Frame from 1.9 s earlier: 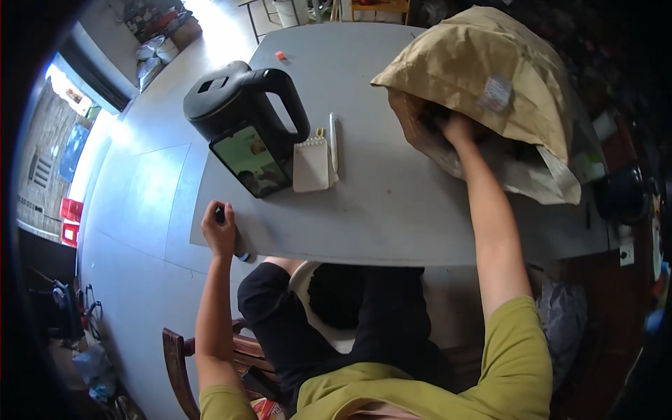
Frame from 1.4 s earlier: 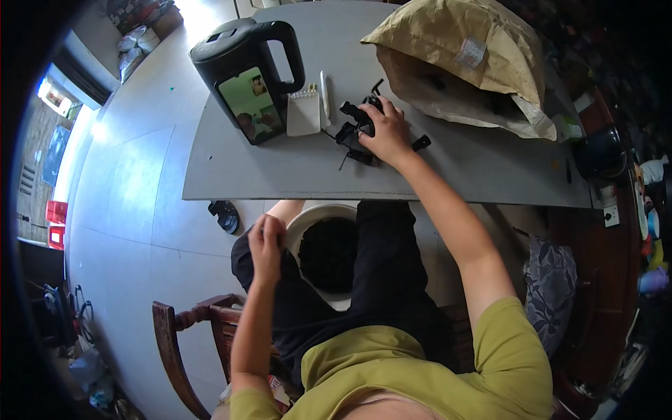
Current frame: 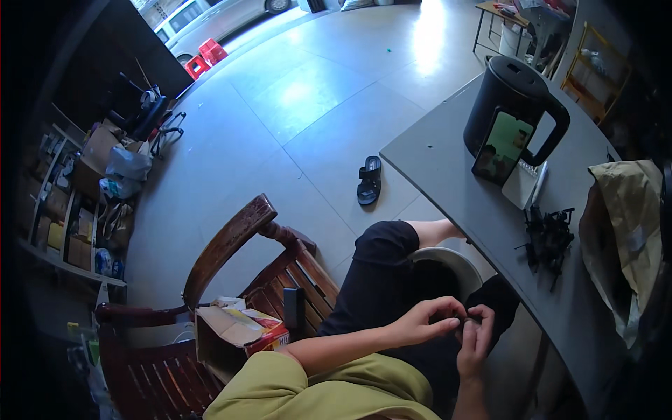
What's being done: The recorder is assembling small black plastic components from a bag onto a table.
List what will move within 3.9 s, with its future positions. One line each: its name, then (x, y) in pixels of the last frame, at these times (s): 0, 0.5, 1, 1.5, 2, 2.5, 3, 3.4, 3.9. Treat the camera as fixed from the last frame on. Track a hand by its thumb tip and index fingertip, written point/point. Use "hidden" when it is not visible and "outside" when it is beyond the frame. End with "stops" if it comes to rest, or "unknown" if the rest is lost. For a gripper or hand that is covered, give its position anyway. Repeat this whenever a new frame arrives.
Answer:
small black assembly tool: hidden hidden hidden hidden hidden (418, 331) (432, 319) stops
black plastic T-shaped part: hidden hidden hidden (534, 256) (534, 256) (533, 252) (462, 324) (458, 330) (453, 327)
left hand: (458, 323)/(466, 316) (457, 325)/(459, 328) (444, 348)/(466, 333) (432, 363)/(441, 351) (420, 366)/(432, 353) (420, 321)/(422, 331) (445, 313)/(450, 310) (438, 330)/(445, 318) (444, 336)/(449, 324)
right hand: (465, 324)/(467, 311) (458, 329)/(466, 312) (475, 335)/(463, 333) (448, 355)/(430, 353) (427, 365)/(425, 363) (515, 264)/(527, 258) (462, 324)/(471, 300) (482, 323)/(462, 301) (459, 324)/(454, 312)

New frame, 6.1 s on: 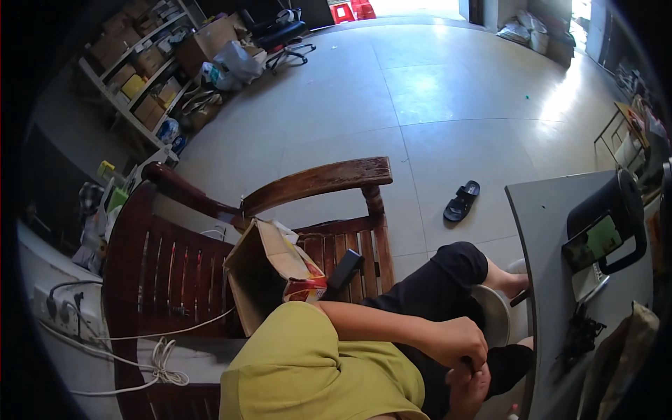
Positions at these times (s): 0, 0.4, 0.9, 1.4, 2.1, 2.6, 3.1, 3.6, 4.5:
small black assembly tool: hidden (447, 370) (476, 344) hidden hidden hidden hidden hidden hidden
black plastic T-shaped part: (469, 365) (450, 379) hidden hidden hidden hidden hidden hidden hidden
black plastic T-shaped part: hidden hidden (571, 365) (558, 373) (505, 367) (499, 373) (492, 373) (485, 376) (473, 380)
left hand: (468, 376)/(475, 365) (437, 389)/(447, 383) (458, 359)/(479, 355) (460, 362)/(475, 358) (501, 362)/(504, 350) (488, 371)/(500, 364) (482, 371)/(483, 371) (482, 361)/(482, 364) (459, 380)/(476, 373)
right hand: (484, 368)/(468, 360) (446, 382)/(436, 382) (519, 391)/(533, 386) (550, 374)/(561, 375) (505, 360)/(518, 354) (511, 381)/(507, 360) (495, 376)/(498, 365) (469, 368)/(494, 360) (491, 379)/(475, 371)

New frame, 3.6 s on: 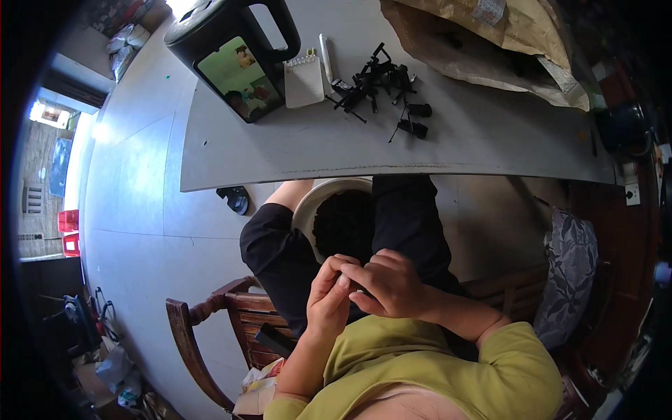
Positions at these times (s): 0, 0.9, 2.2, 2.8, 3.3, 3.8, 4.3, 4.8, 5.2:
small black assembly tool: hidden hidden (325, 294) (329, 267) (339, 274) (348, 279) (358, 285) (345, 287) (335, 289)
black plastic T-shaped part: (418, 109) (418, 109) (418, 109) (381, 179) (361, 259) (366, 268) (372, 277) (371, 326) hidden
left hand: (346, 276)/(353, 272) (371, 298)/(362, 282) (338, 293)/(343, 283) (348, 257)/(335, 240) (351, 274)/(351, 251) (322, 276)/(329, 273) (364, 289)/(362, 272) (370, 336)/(367, 320) (362, 308)/(354, 291)
right hand: (354, 289)/(346, 265) (383, 252)/(371, 265) (411, 160)/(407, 147) (386, 176)/(385, 163) (365, 237)/(361, 249) (324, 292)/(347, 277) (381, 262)/(369, 267) (376, 326)/(372, 331) (359, 307)/(363, 297)

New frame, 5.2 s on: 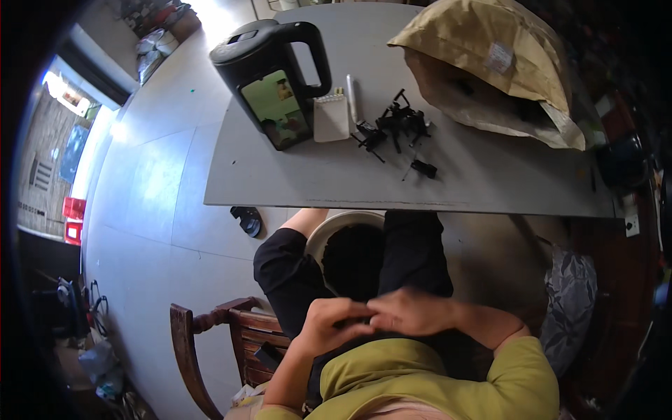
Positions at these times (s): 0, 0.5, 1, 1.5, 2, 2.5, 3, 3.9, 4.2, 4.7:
small black assembly tool: (350, 309) (338, 309) (334, 300) (352, 308) (349, 309) (346, 305) (355, 308) (355, 336) (349, 333) (329, 303)
black plastic T-shaped part: (422, 168) (380, 219) (362, 281) (372, 294) (371, 294) (364, 293) (371, 305) (372, 335) hidden hidden
black plastic T-shaped part: hidden hidden hidden hidden hidden hidden (375, 144) (375, 144) (375, 144) (379, 161)
left hand: (373, 328)/(368, 312) (337, 285)/(341, 287) (354, 293)/(344, 284) (362, 309)/(356, 296) (366, 310)/(360, 293) (370, 304)/(364, 291) (359, 302)/(364, 300) (378, 349)/(374, 331) (370, 341)/(365, 323) (321, 282)/(326, 291)
right hand: (371, 327)/(375, 319) (391, 230)/(385, 206) (389, 258)/(369, 265) (363, 321)/(371, 286) (392, 301)/(370, 307) (372, 304)/(374, 299) (360, 315)/(373, 301) (382, 337)/(377, 348) (366, 335)/(372, 330) (392, 170)/(390, 173)

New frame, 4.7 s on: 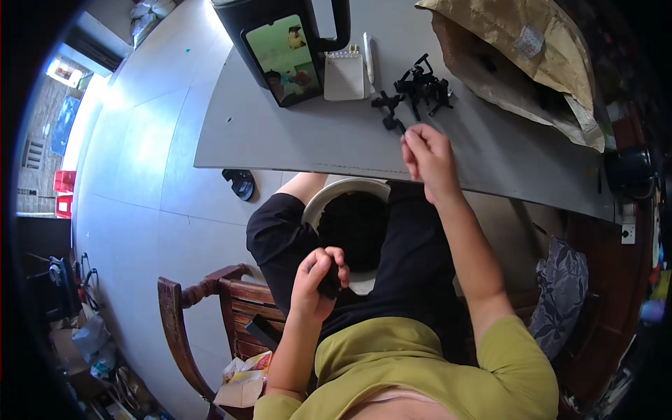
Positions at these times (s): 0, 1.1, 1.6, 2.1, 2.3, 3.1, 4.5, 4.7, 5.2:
small black assembly tool: (331, 279) (355, 265) (369, 282) (356, 277) (352, 275) (349, 262) hidden hidden (348, 281)
black plastic T-shaped part: (395, 124) (377, 264) (385, 276) hidden hidden hidden hidden hidden hidden
black plastic T-shaped part: (386, 102) (398, 138) (398, 138) (398, 138) (398, 138) (377, 248) hidden hidden hidden
left hand: (322, 255)/(327, 265) (368, 259)/(371, 252) (392, 285)/(381, 264) (382, 325)/(382, 305) (375, 282)/(370, 259) (365, 259)/(367, 239) (379, 326)/(381, 310) (377, 333)/(383, 318) (374, 291)/(371, 275)
right hand: (407, 135)/(404, 138) (372, 266)/(376, 251) (389, 258)/(384, 266) (381, 321)/(390, 310) (382, 252)/(388, 236) (394, 233)/(365, 224) (388, 318)/(380, 320) (381, 328)/(381, 322) (377, 263)/(379, 248)

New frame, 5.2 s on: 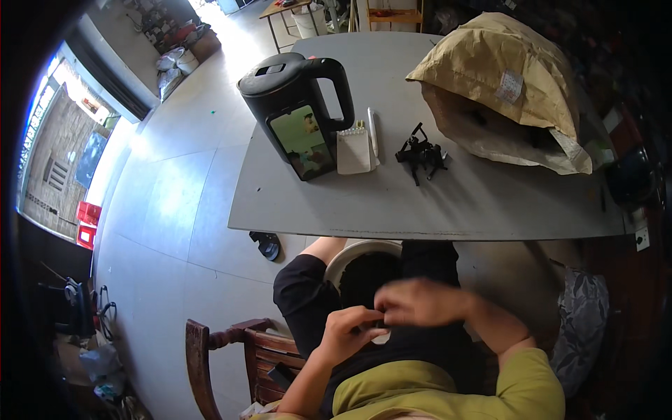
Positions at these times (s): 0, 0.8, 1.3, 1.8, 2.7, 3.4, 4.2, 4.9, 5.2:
small black assembly tool: (363, 325) (346, 294) (365, 316) hidden hidden (353, 331) (362, 288) (367, 317) (372, 316)
black plastic T-shaped part: hidden (406, 221) (383, 305) (386, 321) hidden hidden hidden hidden hidden
black plastic T-shaped part: hidden hidden hidden hidden hidden (441, 156) (383, 275) (383, 309) hidden
left hand: (387, 334)/(383, 320) (365, 286)/(362, 279) (383, 312)/(379, 299) (375, 315)/(382, 312) (392, 374)/(391, 360) (343, 323)/(356, 323) (373, 289)/(372, 277) (383, 313)/(387, 303) (382, 308)/(388, 308)
right hand: (388, 309)/(390, 298) (404, 227)/(407, 216) (392, 290)/(374, 283) (382, 320)/(380, 305) (396, 366)/(389, 367) (434, 158)/(447, 147) (394, 288)/(384, 277) (386, 306)/(377, 284) (387, 309)/(379, 289)

